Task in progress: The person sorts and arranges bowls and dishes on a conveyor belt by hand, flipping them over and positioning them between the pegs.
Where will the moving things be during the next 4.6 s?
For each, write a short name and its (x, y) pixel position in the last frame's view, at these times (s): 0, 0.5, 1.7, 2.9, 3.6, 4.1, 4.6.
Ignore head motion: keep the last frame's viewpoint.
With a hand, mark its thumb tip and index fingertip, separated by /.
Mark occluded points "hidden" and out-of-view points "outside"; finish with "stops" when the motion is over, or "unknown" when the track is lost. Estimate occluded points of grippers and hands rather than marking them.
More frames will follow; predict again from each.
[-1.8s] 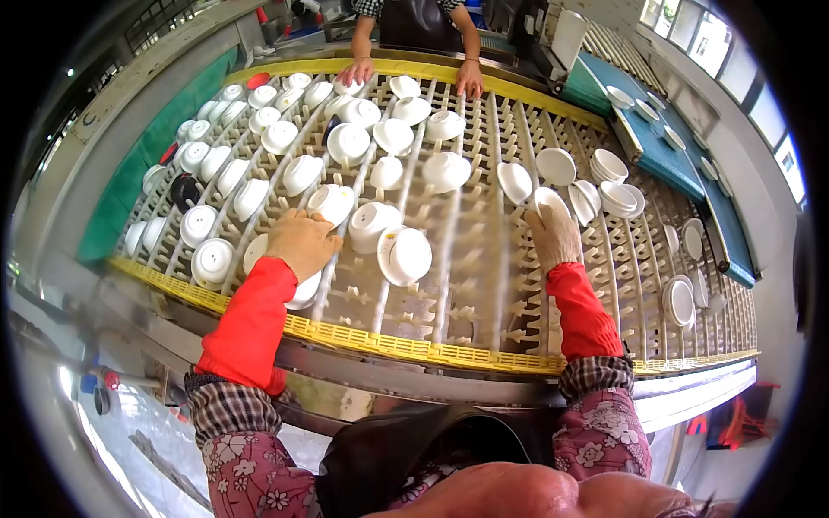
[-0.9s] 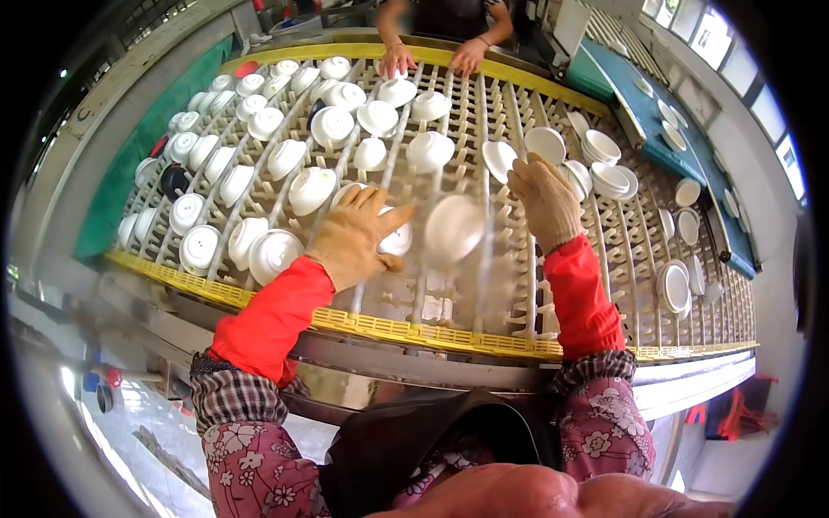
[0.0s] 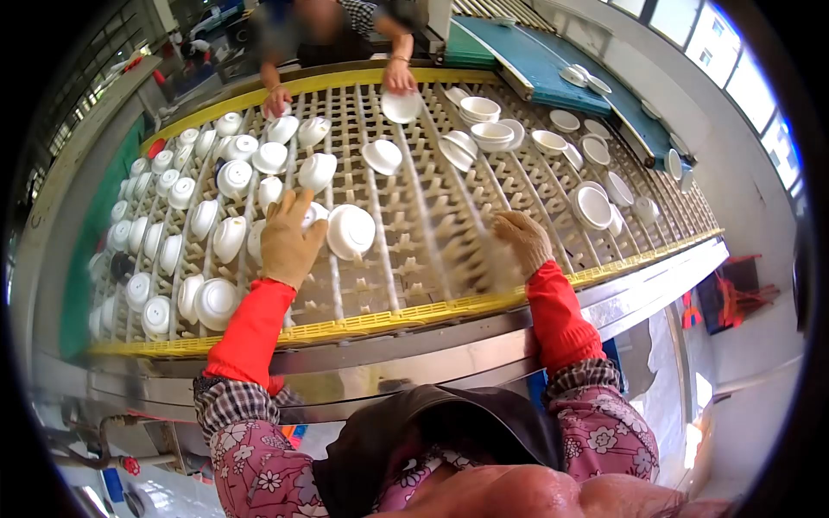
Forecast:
white bowl: (350, 231) (351, 224) (350, 226) (350, 226) (350, 226) (362, 214) (395, 203)
shallow white dish: hidden hidden (522, 222) (491, 224) (485, 242) (485, 242) (471, 245)
white bowl: hidden hidden hidden (516, 205) (517, 218) (504, 191) (519, 189)
left hand: (320, 224)/(309, 193) (341, 238)/(330, 197) (515, 269)/(520, 242) (471, 209)/(467, 190) (321, 238)/(289, 239) (370, 212)/(348, 191) (486, 243)/(474, 215)
right hand: (501, 220)/(495, 222) (556, 189)/(574, 172) (501, 134)/(496, 125) (524, 199)/(511, 183) (516, 226)/(500, 206) (510, 205)/(511, 200) (519, 180)/(512, 160)

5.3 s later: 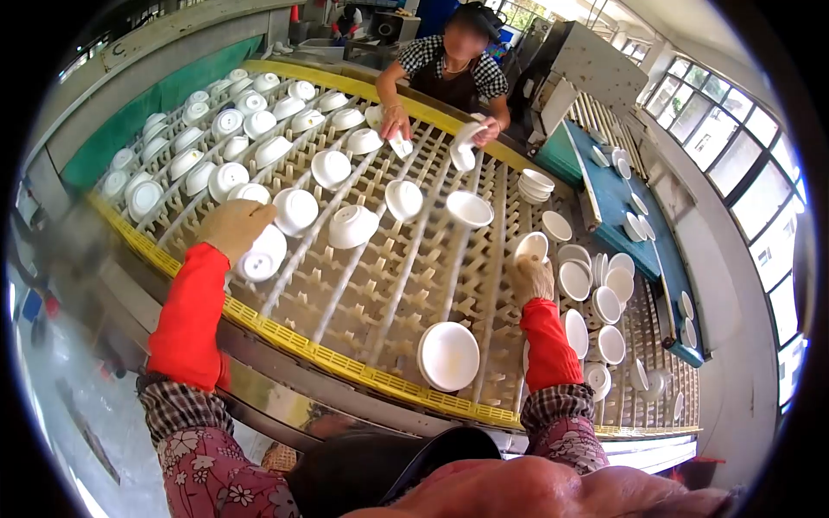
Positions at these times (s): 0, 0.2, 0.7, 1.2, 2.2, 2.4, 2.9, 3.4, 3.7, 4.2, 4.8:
white bowl with food residue: (448, 356) (448, 356) (461, 362) (411, 358) (401, 361) (401, 361) (396, 330) stops
white bowl: (531, 249) (522, 244) (401, 266) (400, 238) (400, 238) (400, 238) (400, 238) (400, 238) (410, 235) (409, 243) (408, 254)
deep white bowl: hidden hidden hidden (588, 336) (575, 332) (580, 332) (572, 338) (458, 295) (424, 306) stops
white bowl: hidden hidden hidden hidden (618, 344) (618, 344) (618, 344) (618, 344) (618, 344) (616, 337) (545, 361)
white bowl: hidden hidden hidden (536, 360) (536, 360) (536, 360) (536, 360) (536, 360) (536, 360) (536, 360) (498, 306)
left hand: (267, 215)/(262, 218) (293, 224)/(285, 216) (446, 362)/(458, 353) (420, 358)/(411, 357) (310, 230)/(283, 221) (397, 288)/(391, 260) (414, 324)/(424, 313) (370, 256)/(354, 239) (427, 245)/(412, 219) (453, 268)/(442, 247) (509, 292)/(507, 271)
right hand: (509, 264)/(519, 265) (499, 255)/(511, 257) (456, 245)/(448, 232) (541, 322)/(549, 305) (583, 321)/(580, 308) (572, 330)/(587, 308) (559, 342)/(580, 313) (500, 299)/(492, 285) (581, 339)/(595, 319) (600, 349)/(602, 344) (589, 311)/(589, 301)

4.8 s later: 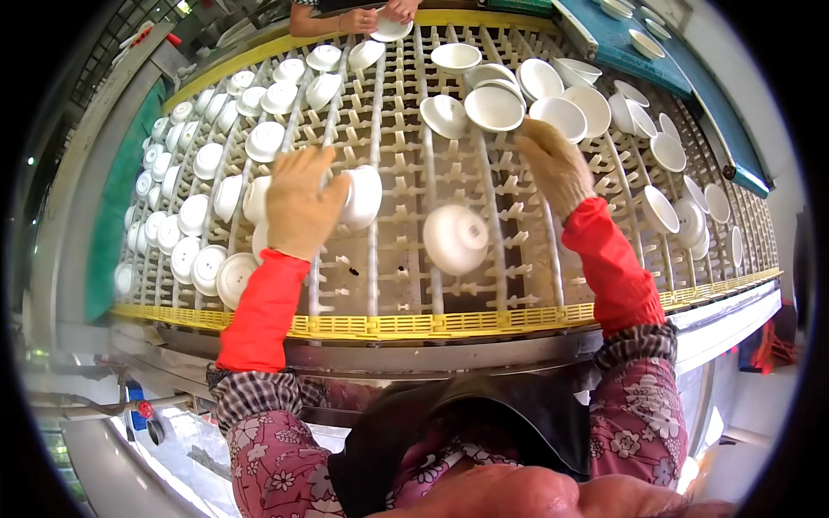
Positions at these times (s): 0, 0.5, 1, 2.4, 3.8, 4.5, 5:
stacked white bowls: (558, 120) (559, 129) (536, 209) (458, 171) (520, 205) (527, 218) (513, 220)
white bowl: hidden hidden hidden hidden (691, 222) (599, 189) (523, 164)
left hand: (347, 176)/(335, 155) (497, 136)/(494, 123) (296, 154)/(276, 141) (468, 169)/(454, 143) (479, 253)/(465, 204) (551, 253)/(552, 207) (592, 249)/(598, 208)
right hand: (517, 140)/(521, 124) (548, 147)/(560, 156) (531, 181)/(526, 171) (651, 185)/(650, 169) (598, 105)/(605, 100) (626, 178)/(616, 162) (630, 144)/(629, 127)

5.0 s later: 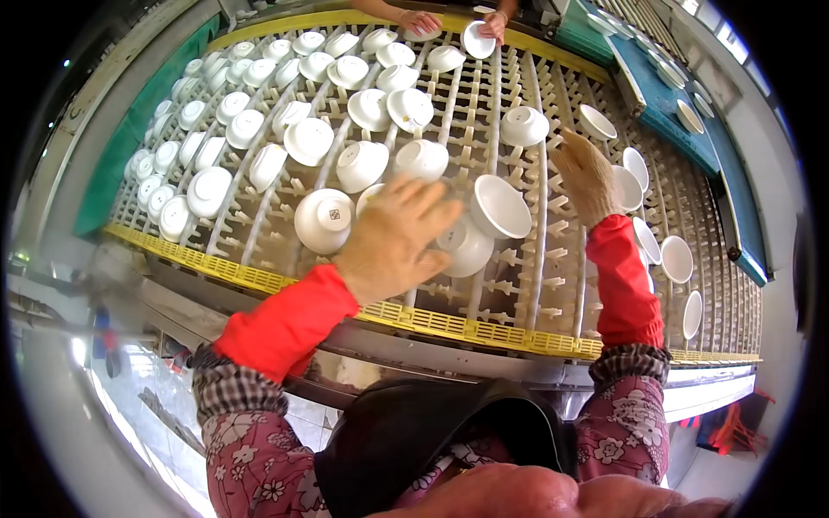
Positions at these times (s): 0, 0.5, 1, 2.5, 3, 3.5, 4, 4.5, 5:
white bowl: (500, 206) (540, 187) hidden hidden hidden hidden hidden hidden hidden
white bowl: hidden hidden hidden (511, 161) (519, 175) (498, 159) (486, 164) stops
white bowl: hidden hidden hidden (663, 241) (661, 235) (512, 237) (524, 247) (525, 238) (525, 238)
white bowl: hidden hidden hidden (637, 172) (637, 172) (638, 168) (626, 188) (581, 220) (581, 220)
white bowl: hidden hidden hidden hidden (694, 268) (694, 268) (694, 268) (697, 269) (676, 305)
left hand: (445, 254)/(457, 209) (530, 210)/(536, 188) (531, 200)/(528, 193) (249, 210)/(250, 197) (492, 226)/(498, 201) (512, 192)/(505, 170) (551, 216)/(540, 196) (632, 304)/(647, 275) (642, 317)/(645, 296)
right hand: (555, 159)/(563, 142) (603, 186)/(599, 162) (501, 147)/(492, 116) (554, 175)/(557, 170) (637, 245)/(642, 229) (619, 176)/(625, 168) (642, 185)/(640, 166) (671, 272)/(669, 264) (671, 301)/(675, 276)

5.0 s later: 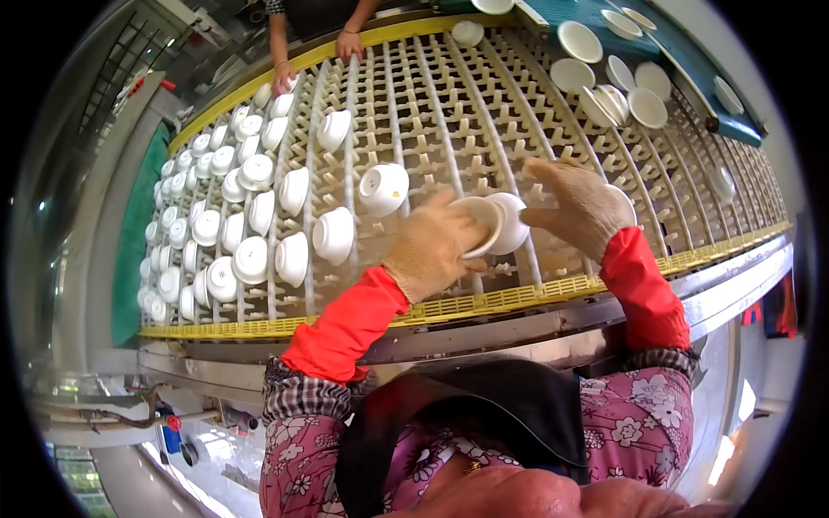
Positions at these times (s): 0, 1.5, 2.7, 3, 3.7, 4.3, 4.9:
white bowl: (477, 225) (382, 273) (345, 272) stops
white bowl with yellow stain: (618, 207) (618, 207) (432, 192) (435, 190) (436, 185) (431, 186) (427, 187)
white bowl: hidden hidden hidden hidden (593, 122) (479, 151) (479, 151)
left hand: (485, 254)/(479, 228) (402, 228)/(389, 214) (436, 219)/(417, 226) (435, 215)/(416, 222) (442, 204)/(424, 213) (437, 205)/(417, 218) (438, 200)/(414, 209)
right hand: (531, 216)/(530, 182) (570, 103)/(582, 105) (572, 104)/(570, 76) (585, 93)/(583, 79) (585, 107)/(583, 90) (626, 106)/(627, 96) (624, 87)/(616, 94)

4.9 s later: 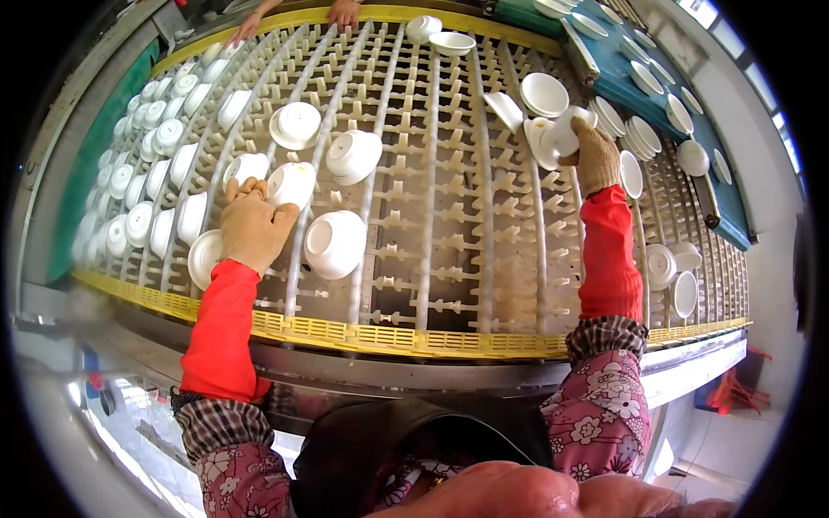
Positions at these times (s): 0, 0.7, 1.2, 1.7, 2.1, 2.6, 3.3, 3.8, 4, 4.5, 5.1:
deep white bowl: (334, 243) (334, 243) (353, 231) (351, 239) (350, 246) (348, 255) stops
white bowl: (566, 132) (408, 173) stops
white bowl: (630, 174) (629, 170) (464, 215) (452, 224) stops
white bowl: (544, 95) (544, 95) (544, 95) (546, 88) (587, 159) (525, 163) (478, 154) stops
white bowl: hidden hidden hidden hidden hidden (563, 244) (555, 230) (384, 285) hidden hidden hidden
white bowl: hidden hidden hidden hidden hidden hidden (698, 235) (663, 229) (634, 195) (514, 189) (514, 189)
left hand: (287, 205)/(268, 208) (334, 201)/(320, 184) (381, 240)/(382, 213) (376, 231)/(377, 211) (380, 229)/(378, 211) (480, 283)/(483, 249) (549, 267)/(540, 252) (392, 246)/(362, 223) (432, 257)/(413, 229) (426, 252)/(413, 237) (446, 255)/(434, 241)
right hand: (576, 117)/(565, 126) (606, 166)/(616, 168) (547, 140)/(544, 123) (525, 101)/(533, 91) (591, 143)/(587, 143) (544, 169)/(542, 132) (668, 253)/(689, 235) (670, 233)/(671, 222) (655, 204)/(658, 177) (572, 199)/(584, 162) (532, 145)/(543, 120)

